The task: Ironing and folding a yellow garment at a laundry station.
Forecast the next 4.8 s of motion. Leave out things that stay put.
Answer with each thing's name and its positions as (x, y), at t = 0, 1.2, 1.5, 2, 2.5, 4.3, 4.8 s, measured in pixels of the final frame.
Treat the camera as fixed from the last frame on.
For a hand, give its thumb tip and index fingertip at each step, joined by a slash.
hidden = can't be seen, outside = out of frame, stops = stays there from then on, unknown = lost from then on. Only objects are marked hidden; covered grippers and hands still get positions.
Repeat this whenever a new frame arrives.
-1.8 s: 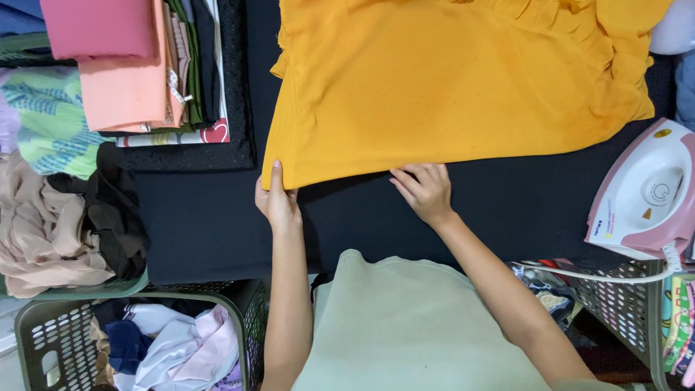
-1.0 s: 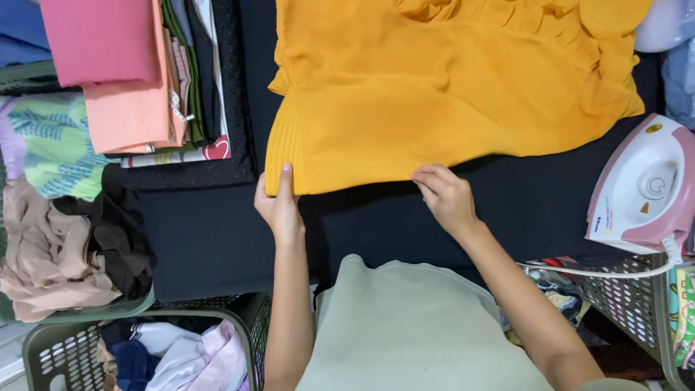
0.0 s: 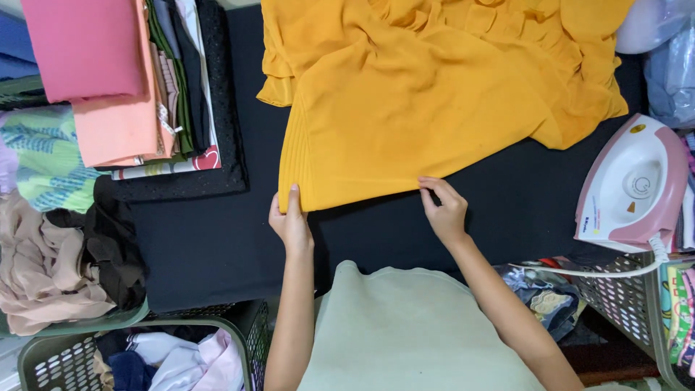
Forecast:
yellow ruffled blouse: (434, 81) (427, 87) (446, 97) (428, 108) (427, 102) (432, 26) (434, 84)
left hand: (294, 185)/(295, 182) (248, 176)/(254, 164) (272, 178)/(275, 170) (262, 207)/(268, 186) (264, 194)/(269, 190) (200, 77)/(207, 65) (289, 179)/(281, 187)
right hand: (422, 187)/(422, 182) (582, 115)/(588, 112) (554, 150)/(557, 159) (561, 165)/(557, 156) (514, 169)/(506, 163) outside (555, 145)/(560, 130)

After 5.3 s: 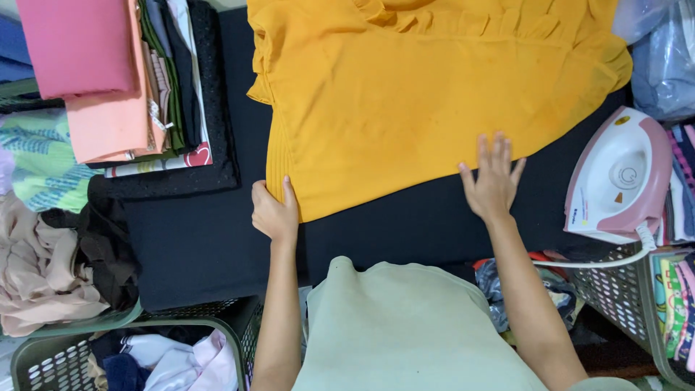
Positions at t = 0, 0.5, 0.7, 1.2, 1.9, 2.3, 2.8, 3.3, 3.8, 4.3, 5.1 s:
yellow ruffled blouse: (424, 87) (423, 94) (414, 94) (422, 84) (421, 58) (419, 69) (419, 69) (421, 66) (426, 71) (422, 67) (448, 59)
pink and white iron: (619, 177) (614, 179) (573, 165) (427, 158) (398, 102) (368, 144) (324, 140) (322, 117) (314, 105) (340, 133) (336, 74)
left hand: (284, 176)/(269, 185) (282, 178)/(275, 189) (279, 179)/(275, 190) (271, 182)/(269, 190) stops
right hand: (470, 159)/(493, 132) (629, 180)/(675, 163) (583, 168)/(613, 158) (423, 154)/(443, 147) (396, 93)/(430, 89) (382, 161)/(409, 151) (343, 150)/(376, 138) (339, 108)/(370, 101) (339, 90)/(360, 76) (368, 130)/(383, 119) (360, 55)/(380, 44)

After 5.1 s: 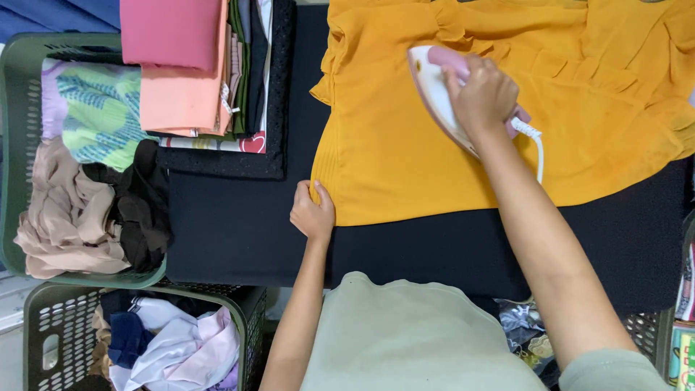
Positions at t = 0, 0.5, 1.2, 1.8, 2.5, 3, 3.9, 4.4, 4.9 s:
yellow ruffled blouse: (527, 96) (499, 91) (543, 94) (499, 92) (496, 96) (500, 96) (490, 102) (492, 106) (496, 101)
pink and white iron: (465, 100) (408, 111) (477, 102) (482, 141) (433, 131) (438, 124) (374, 199) (390, 143) (456, 158)
left hand: (315, 181)/(314, 188) (316, 182)/(313, 187) (316, 182)/(314, 189) (315, 179)/(313, 185) (316, 178)/(314, 184) (316, 178)/(314, 184) (313, 178)/(311, 183) (314, 175)/(309, 176) (388, 171)/(372, 143)
right hand: (441, 74)/(462, 68) (378, 102)/(394, 86) (455, 78)/(478, 64) (477, 109)/(486, 127) (414, 99)/(432, 111) (423, 103)/(445, 91) (361, 189)/(373, 160) (377, 119)/(393, 99) (455, 137)/(467, 120)

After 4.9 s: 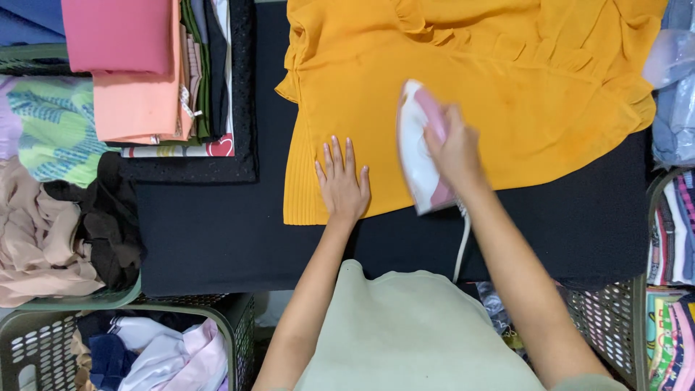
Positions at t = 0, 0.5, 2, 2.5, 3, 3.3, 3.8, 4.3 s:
yellow ruffled blouse: (462, 85) (462, 85) (460, 83) (440, 92) (435, 98) (430, 97) (435, 97) (437, 97)
pink and white iron: (429, 149) (463, 191) (617, 226) stops
left hand: (366, 166)/(347, 140) (367, 166)/(350, 138) (289, 169)/(293, 153) (299, 177)/(282, 167) (320, 173)/(285, 159) (320, 169)/(278, 160) (297, 164)/(259, 152) (402, 198)/(395, 174)
right hand: (426, 127)/(437, 110) (463, 174)/(478, 154) (455, 134)/(452, 128) (520, 160)/(532, 160) (557, 110)/(554, 119) (565, 107)/(563, 120) (564, 116)/(567, 107) (587, 109)/(598, 110)

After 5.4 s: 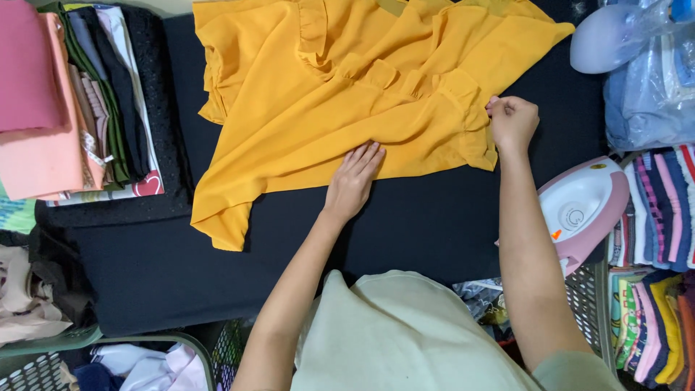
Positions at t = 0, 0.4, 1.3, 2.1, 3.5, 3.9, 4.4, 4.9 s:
left hand: (372, 169)/(381, 148) (380, 169)/(385, 139) (384, 170)/(384, 139) (384, 169)/(385, 138) (380, 167)/(380, 136) (381, 168)/(380, 137) (392, 181)/(384, 138) (376, 177)/(380, 144)
right hand: (494, 98)/(491, 103) (476, 93)/(484, 95) (460, 121)/(478, 116) (467, 113)/(466, 126) (481, 149)/(478, 151) (500, 134)/(494, 142) (502, 137)/(502, 145) (514, 111)/(516, 116)

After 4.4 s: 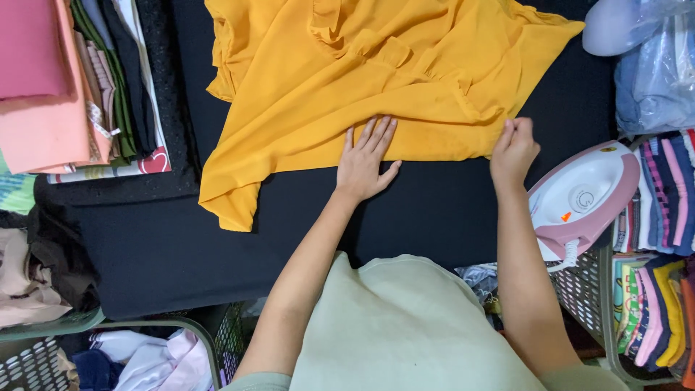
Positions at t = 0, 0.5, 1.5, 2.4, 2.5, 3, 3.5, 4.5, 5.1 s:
yellow ruffled blouse: (369, 78) (369, 80) (373, 90) (377, 113) (380, 100) outside (353, 66) (366, 81) (366, 81)
pink and white iron: (580, 200) (580, 200) (580, 200) (580, 200) (580, 200) (580, 200) (580, 200) (584, 182) (454, 134)
left hand: (400, 163)/(392, 120) (384, 160)/(389, 126) (366, 185)/(363, 179) (223, 162)/(241, 150) (204, 148)/(229, 149) outside (211, 153)/(221, 135) (353, 171)/(351, 151) (387, 190)/(376, 152)
right hand: (510, 119)/(510, 127) (523, 92)/(525, 97) (508, 126)/(507, 116) (563, 170)/(576, 153) (565, 149)/(585, 134) outside (504, 103)/(511, 86) (596, 184)/(643, 165) (453, 123)/(468, 94)

